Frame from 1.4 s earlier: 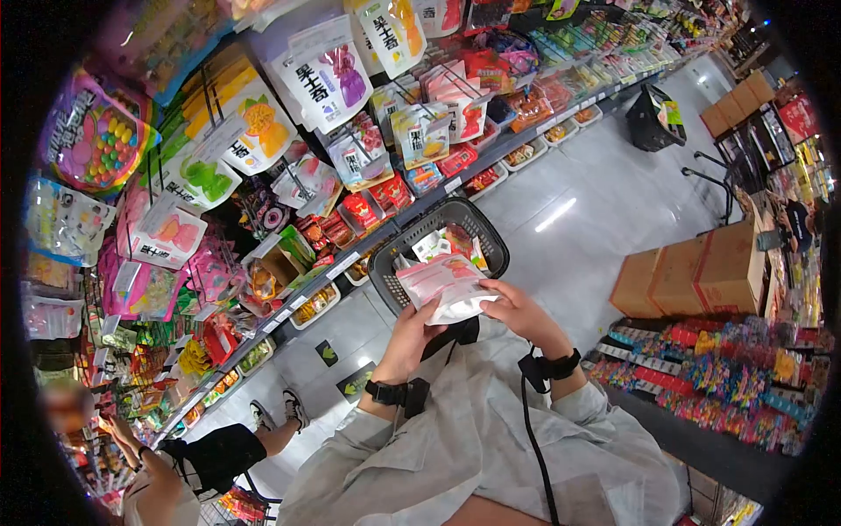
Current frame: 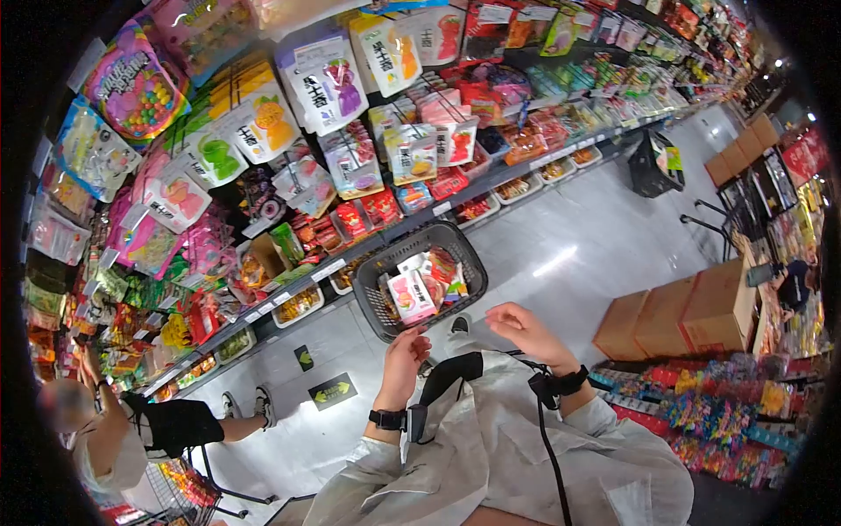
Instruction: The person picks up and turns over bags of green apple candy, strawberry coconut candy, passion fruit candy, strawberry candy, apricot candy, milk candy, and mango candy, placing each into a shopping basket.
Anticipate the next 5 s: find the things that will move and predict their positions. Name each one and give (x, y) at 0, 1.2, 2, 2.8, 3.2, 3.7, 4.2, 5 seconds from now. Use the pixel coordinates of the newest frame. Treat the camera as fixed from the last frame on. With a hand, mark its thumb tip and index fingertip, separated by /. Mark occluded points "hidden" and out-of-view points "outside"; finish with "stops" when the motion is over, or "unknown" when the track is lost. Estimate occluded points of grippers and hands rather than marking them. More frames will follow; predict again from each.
orange apricot candy bag: hidden (518, 21) (518, 21) (516, 35) (514, 42) (549, 47) (584, 75) (601, 149)
left hand: (412, 333)/(423, 329) (616, 277)/(617, 281) (521, 156)/(523, 158) (522, 57)/(512, 53) (516, 44)/(504, 41) (552, 50)/(547, 51) (585, 86)/(580, 83) (616, 140)/(617, 143)
right hand: (494, 326)/(490, 317) (641, 292)/(636, 289) (586, 146)/(579, 146) (524, 41)/(530, 28) (529, 45)/(527, 40) (570, 52)/(564, 46) (607, 83)/(601, 77) (660, 146)/(650, 138)

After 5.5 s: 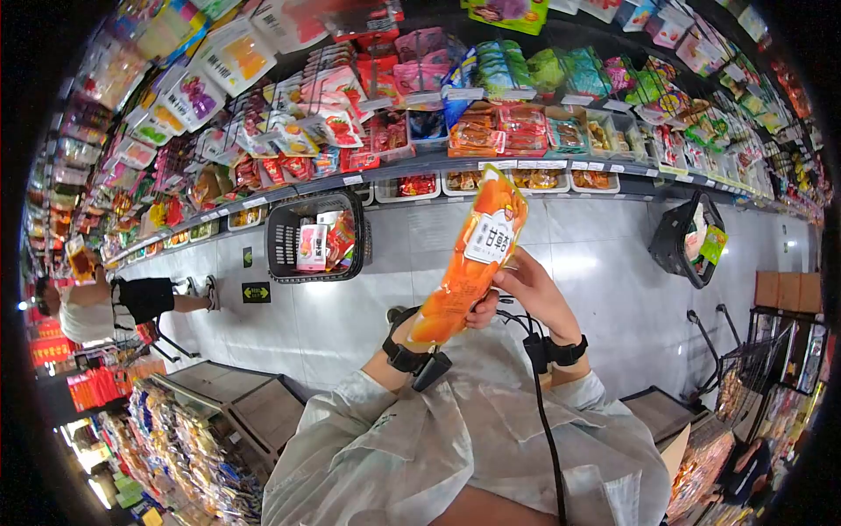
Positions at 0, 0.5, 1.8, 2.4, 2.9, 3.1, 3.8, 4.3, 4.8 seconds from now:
orange apricot candy bag: (473, 260) (282, 355) (201, 252) (333, 242) stops
left hand: (470, 269)/(499, 286) (302, 331)/(327, 312) (224, 281)/(237, 275) (215, 277)/(222, 273) (238, 293)/(245, 292) (247, 294)/(254, 294) (344, 314)/(352, 317) (333, 243)/(342, 245) (267, 199)/(274, 197)
right hand: (496, 274)/(493, 251) (352, 328)/(348, 312) (245, 246)/(252, 224) (243, 260)/(251, 252) (268, 323)/(275, 312) (284, 335)/(291, 325) (407, 331)/(411, 322) (389, 262)/(394, 254) (320, 148)/(326, 140)

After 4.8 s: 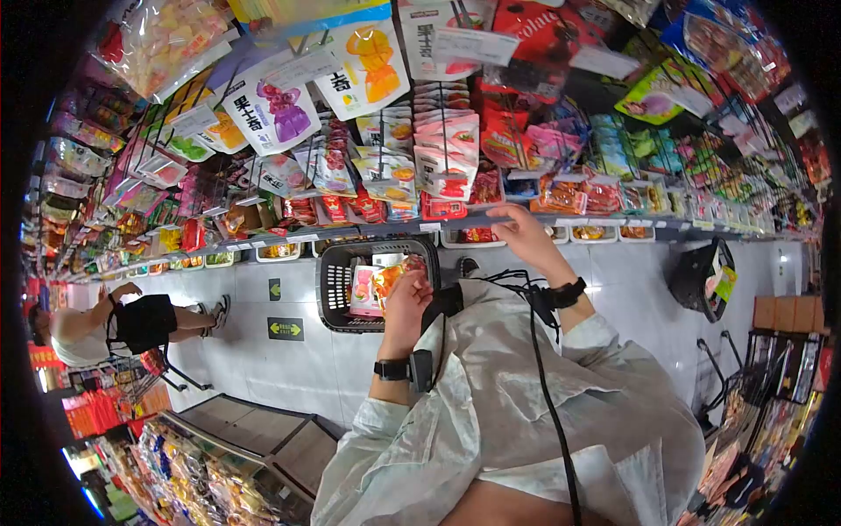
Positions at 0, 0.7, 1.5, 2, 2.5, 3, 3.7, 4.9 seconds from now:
white strawberry candy pouch: (447, 180) (455, 159) (473, 226) (526, 275) (538, 297) (525, 357) (449, 375) (392, 300)
left hand: (411, 276)/(420, 273) (376, 246)/(386, 241) (400, 264)/(405, 261) (456, 276)/(465, 268) (538, 346)/(534, 328) (535, 434)/(534, 417) (397, 472)/(399, 458) (318, 359)/(328, 345)
right hand: (493, 227)/(492, 215) (460, 151)/(457, 172) (480, 225)/(481, 231) (594, 320)/(575, 292) (585, 374)/(588, 342) (578, 412)/(578, 391) (424, 467)/(424, 451) (374, 327)/(375, 316)

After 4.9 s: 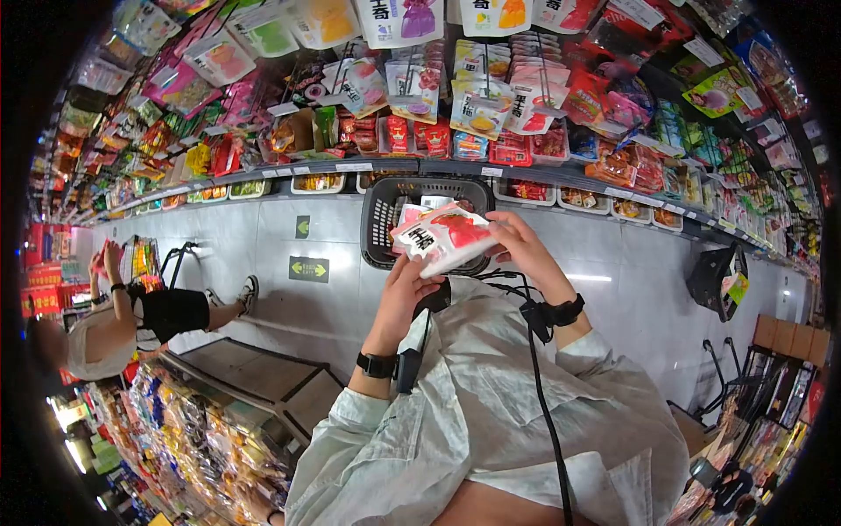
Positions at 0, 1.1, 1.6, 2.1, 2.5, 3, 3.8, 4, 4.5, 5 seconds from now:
yellow and white passion fruit candy pouch: (480, 113) (480, 113) (480, 113) (480, 113) (480, 113) (475, 109) (470, 120) (473, 129) (471, 164) (506, 191)
left hand: (417, 258)/(424, 248) (465, 264)/(475, 266) (500, 278)/(506, 276) (458, 219)/(466, 216) (450, 134)/(457, 130) (459, 77)/(457, 79) (460, 83)/(456, 92) (452, 94)/(456, 98) (455, 144)/(452, 143) (460, 159)/(460, 165)
right hand: (493, 225)/(486, 219) (571, 304)/(560, 296) (597, 266)/(588, 263) (559, 191)/(551, 188) (520, 106)/(517, 100) (506, 81)/(508, 89) (512, 88)/(500, 94) (519, 92)/(507, 100) (515, 125)/(503, 130) (523, 187)/(535, 158)

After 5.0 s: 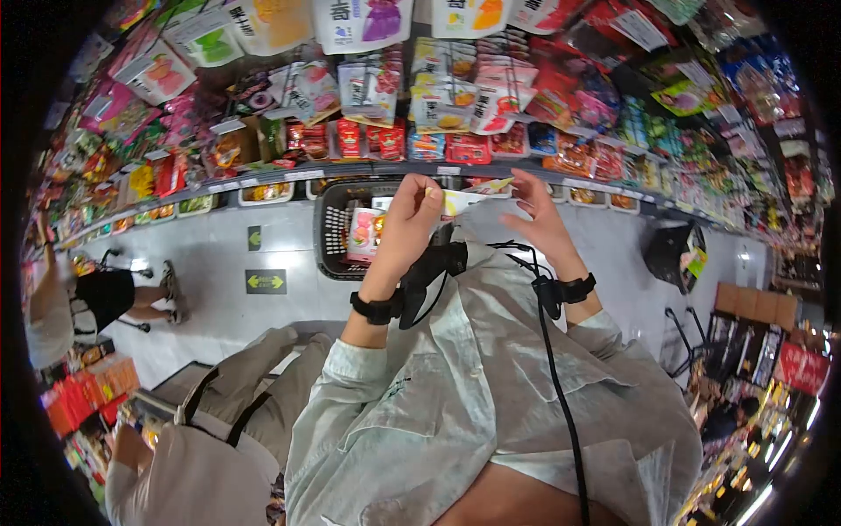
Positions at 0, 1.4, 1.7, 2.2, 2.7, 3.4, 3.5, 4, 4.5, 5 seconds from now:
yellow and white passion fruit candy pouch: (470, 197) (471, 279) (459, 275) (417, 239) (386, 239) stops
left hand: (439, 190)/(438, 196) (539, 345)/(532, 330) (519, 342)/(511, 326) (450, 319)/(435, 294) (455, 304)/(453, 294) (588, 293)/(586, 292) (596, 289)/(593, 288) (620, 237)/(618, 240) (624, 191)/(624, 193) (652, 172)/(648, 172)
right hand: (503, 212)/(512, 178) (559, 327)/(550, 309) (545, 320)/(533, 304) (499, 313)/(499, 286) (541, 310)/(543, 309) (639, 295)/(639, 303) (641, 294)/(641, 302) (661, 267)/(662, 275) (666, 215)/(665, 218) (680, 165)/(679, 162)

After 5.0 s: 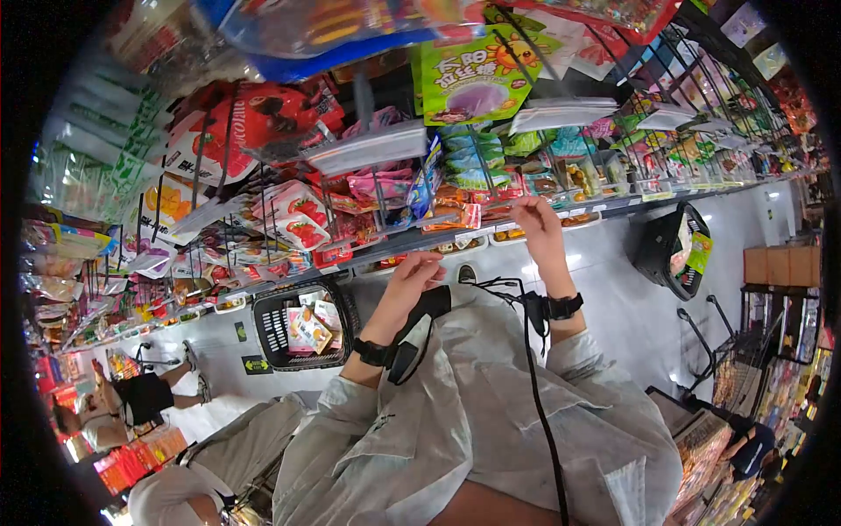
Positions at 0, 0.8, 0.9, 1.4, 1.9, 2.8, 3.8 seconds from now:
green and red plum candy pouch: (478, 176) (474, 187) (471, 191) (492, 214) (494, 268) (490, 340) (416, 343)
left hand: (432, 263)/(438, 258) (472, 246)/(476, 244) (472, 246)/(475, 244) (452, 268)/(457, 265) (444, 318)/(436, 299) (483, 398)/(482, 383) (368, 455)/(366, 440)
right hand: (516, 211)/(515, 206) (501, 164)/(491, 177) (507, 169)/(495, 180) (526, 201)/(515, 195) (517, 282)/(505, 273) (518, 381)/(513, 364) (385, 441)/(383, 412)

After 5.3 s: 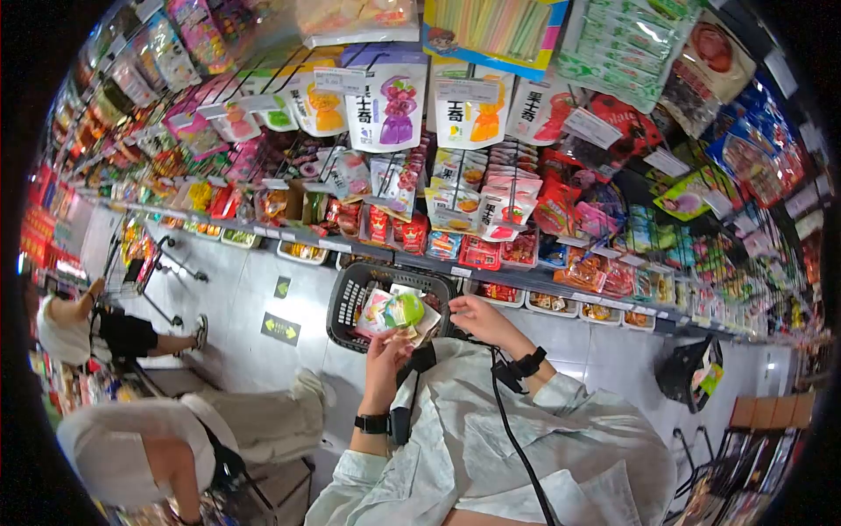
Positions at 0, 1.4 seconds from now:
left hand: (398, 340)/(397, 332) (526, 390)/(528, 387)
right hand: (453, 318)/(451, 307) (576, 374)/(576, 374)

